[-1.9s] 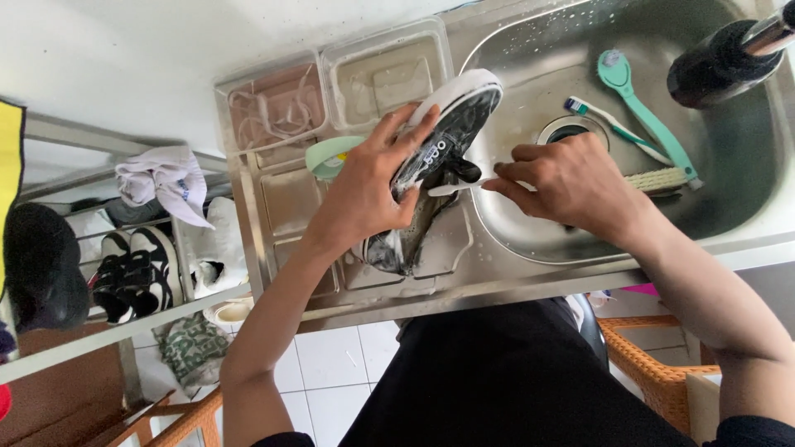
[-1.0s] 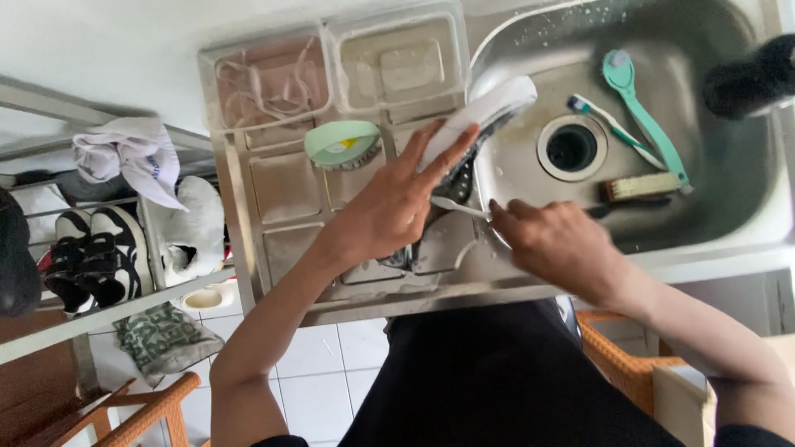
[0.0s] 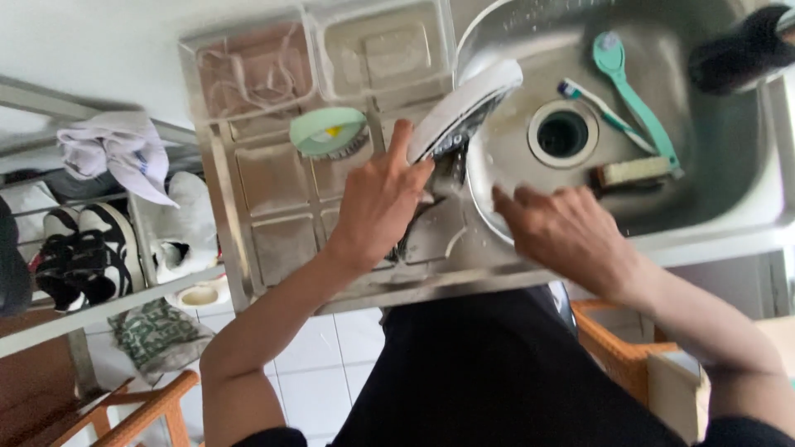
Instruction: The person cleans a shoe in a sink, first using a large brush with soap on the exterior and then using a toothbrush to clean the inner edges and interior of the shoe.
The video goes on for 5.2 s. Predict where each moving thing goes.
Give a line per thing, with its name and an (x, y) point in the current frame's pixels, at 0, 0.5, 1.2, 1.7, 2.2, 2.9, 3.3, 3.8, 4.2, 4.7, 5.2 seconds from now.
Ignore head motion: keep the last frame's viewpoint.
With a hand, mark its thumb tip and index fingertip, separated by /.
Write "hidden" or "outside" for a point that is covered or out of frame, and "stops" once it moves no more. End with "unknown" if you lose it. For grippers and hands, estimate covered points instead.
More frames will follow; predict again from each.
black canvas sneaker with white sole: (445, 147) (420, 147) (419, 150) (414, 137) (412, 144) (418, 145) (414, 139) (416, 139) (417, 140) (413, 145) (423, 123)
white toothbrush with lime green grip: (470, 203) (466, 202) (456, 214) (458, 196) (459, 177) (459, 194) (457, 204) (445, 194) (449, 196) (440, 217) (449, 206)
left hand: (414, 180)/(419, 169) (391, 185)/(390, 168) (390, 180)/(390, 180) (386, 174)/(383, 181) (383, 173)/(383, 180) (385, 166)/(382, 174) (383, 173)/(387, 175) (382, 192)/(393, 172) (370, 186)/(397, 163) (371, 202)/(416, 143) (393, 160)/(430, 117)
right hand: (524, 209)/(498, 187) (488, 223)/(468, 202) (487, 225)/(456, 196) (496, 207)/(483, 198) (485, 212)/(459, 189) (483, 210)/(460, 186) (484, 224)/(467, 200) (471, 223)/(475, 225) (468, 220)/(477, 223) (435, 211)/(462, 211) (453, 208)/(466, 205)

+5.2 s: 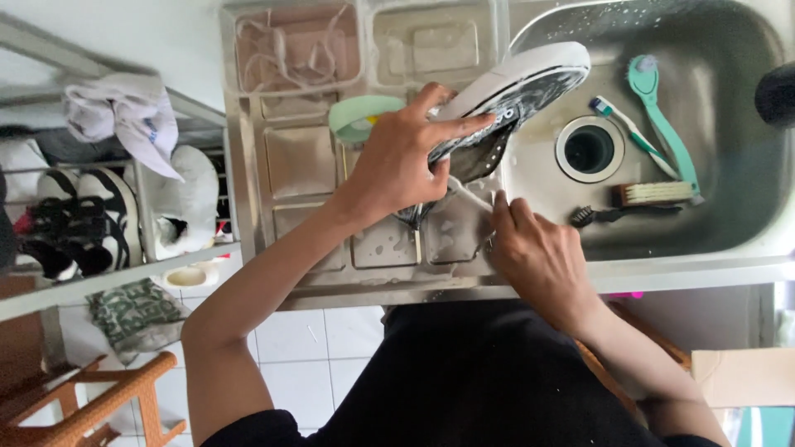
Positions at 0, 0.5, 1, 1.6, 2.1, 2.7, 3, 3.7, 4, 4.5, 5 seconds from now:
black canvas sneaker with white sole: (482, 122) (499, 122) (510, 117) (509, 116) (503, 122) (511, 123) (506, 129) (516, 115) (526, 121) (520, 123) (517, 125)
white toothbrush with lime green grip: (491, 210) (477, 215) (483, 212) (491, 208) (517, 210) (515, 27) (535, 30) (498, 168) (485, 219) hidden hidden
left hand: (442, 156)/(493, 116) (450, 149)/(499, 134) (443, 151)/(502, 131) (444, 152)/(501, 134) (448, 154)/(502, 130) (461, 182)/(506, 133) (448, 196)/(517, 118) (447, 170)/(480, 94) (448, 178)/(507, 103) (453, 195)/(510, 142) (437, 204)/(507, 132)
right hand: (495, 212)/(508, 210) (494, 220)/(488, 205) (519, 210)/(523, 202) (512, 204)/(502, 195) (536, 217)/(529, 198) (532, 34)/(539, 35) (550, 26)/(552, 36) (534, 220)/(531, 188) (520, 224)/(516, 211) (550, 218)/(541, 192) (525, 213)/(545, 213)

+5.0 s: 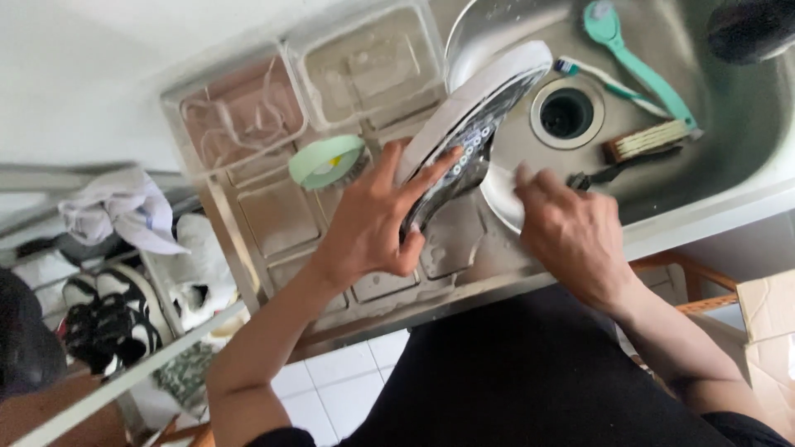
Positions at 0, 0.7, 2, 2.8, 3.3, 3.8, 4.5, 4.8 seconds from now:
white toothbrush with lime green grip: hidden (496, 222) hidden (501, 208) (488, 214) (498, 211) (511, 208) (518, 206)
left hand: (411, 235)/(456, 151) (413, 234)/(457, 155) (416, 230)/(464, 159) (417, 228)/(457, 151) (415, 230)/(455, 154) (416, 230)/(458, 152) (418, 223)/(465, 165) (402, 209)/(451, 169)
right hand: (505, 213)/(527, 208) (499, 222)/(508, 217) (538, 202)/(524, 173) (499, 213)/(494, 198) (485, 217)/(482, 205) (517, 195)/(509, 166) (533, 210)/(526, 189) (531, 217)/(521, 191)

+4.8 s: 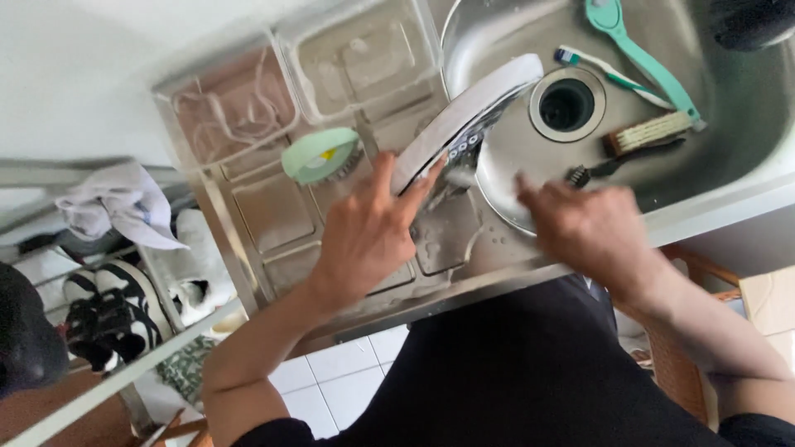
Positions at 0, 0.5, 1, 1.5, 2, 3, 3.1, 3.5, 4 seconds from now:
black canvas sneaker with white sole: (452, 137) (426, 123) (428, 127) (428, 127) (424, 126) (431, 131) (430, 121) (429, 126) (429, 116)
white toothbrush with lime green grip: (509, 192) (503, 176) (496, 159) (489, 181) (503, 147) (499, 157) (498, 158) (497, 161) (486, 184)
left hand: (391, 197)/(440, 154) (373, 181)/(411, 147) (385, 187)/(421, 160) (377, 195)/(418, 167) (382, 200)/(416, 172) (382, 202)/(424, 165) (381, 208)/(425, 162) (385, 229)/(426, 138) (392, 228)/(427, 132)
right hand: (522, 203)/(513, 177) (514, 204)/(494, 162) (506, 177)/(498, 150) (528, 204)/(499, 173) (533, 205)/(503, 173) (527, 205)/(512, 191) (523, 201)/(506, 190) (504, 220)/(487, 186) (512, 222)/(507, 226)

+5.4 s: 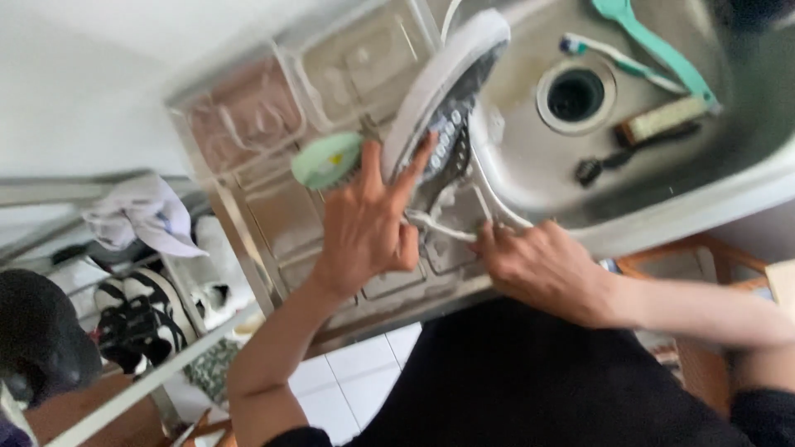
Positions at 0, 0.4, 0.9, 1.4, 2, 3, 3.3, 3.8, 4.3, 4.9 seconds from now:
black canvas sneaker with white sole: (437, 122) (435, 117) (441, 122) (437, 120) (440, 124) (439, 137) (462, 169) (450, 168) (450, 170) (491, 193)
white toothbrush with lime green grip: (472, 237) (497, 177) (502, 158) (486, 168) hidden (489, 214) (537, 169) (456, 199) (468, 203) (516, 179)
left hand: (402, 232)/(433, 139) (406, 233)/(437, 140) (409, 235)/(441, 141) (406, 232)/(439, 138) (407, 234)/(440, 142) (384, 221)/(414, 127) (410, 206)/(420, 130) (415, 209)/(400, 163) (402, 173)/(407, 147) (468, 231)/(481, 232)
right hand: (521, 235)/(510, 227) (513, 212)/(526, 213) (520, 201)/(522, 204) (516, 207)/(515, 208) (512, 206)/(516, 209) (505, 230)/(526, 218) (545, 188)/(555, 191) (451, 207)/(468, 216) (452, 234)/(482, 220) (524, 180)/(512, 186)

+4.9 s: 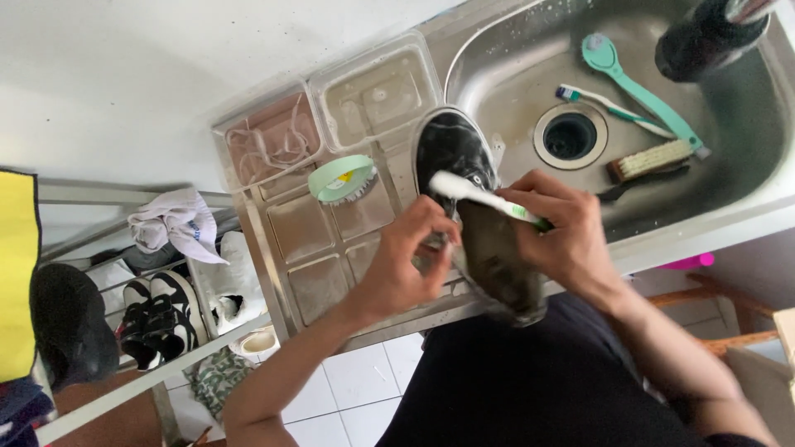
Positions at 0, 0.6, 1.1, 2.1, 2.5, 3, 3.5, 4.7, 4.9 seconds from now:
black canvas sneaker with white sole: (475, 214) (436, 151) (428, 180) (418, 152) (412, 165) (411, 171) (396, 170) (405, 171) (401, 166)
white toothbrush with lime green grip: (497, 202) (412, 252) (505, 246) (469, 186) (490, 168) (478, 188) (467, 205) (471, 200) hidden
left hand: (452, 244)/(462, 245) (408, 225)/(389, 157) (372, 201)/(396, 161) (396, 194)/(410, 141) (398, 198)/(421, 152) (392, 199)/(419, 151) (383, 197)/(404, 149) (390, 194)/(411, 141) (388, 191)/(407, 138)
right hand: (504, 203)/(493, 208) (403, 200)/(399, 208) (476, 234)/(472, 218) (483, 200)/(470, 197) (509, 191)/(498, 188) (515, 206)/(509, 202) (495, 214)/(487, 213) (496, 205)/(490, 201) (527, 181)/(516, 187)

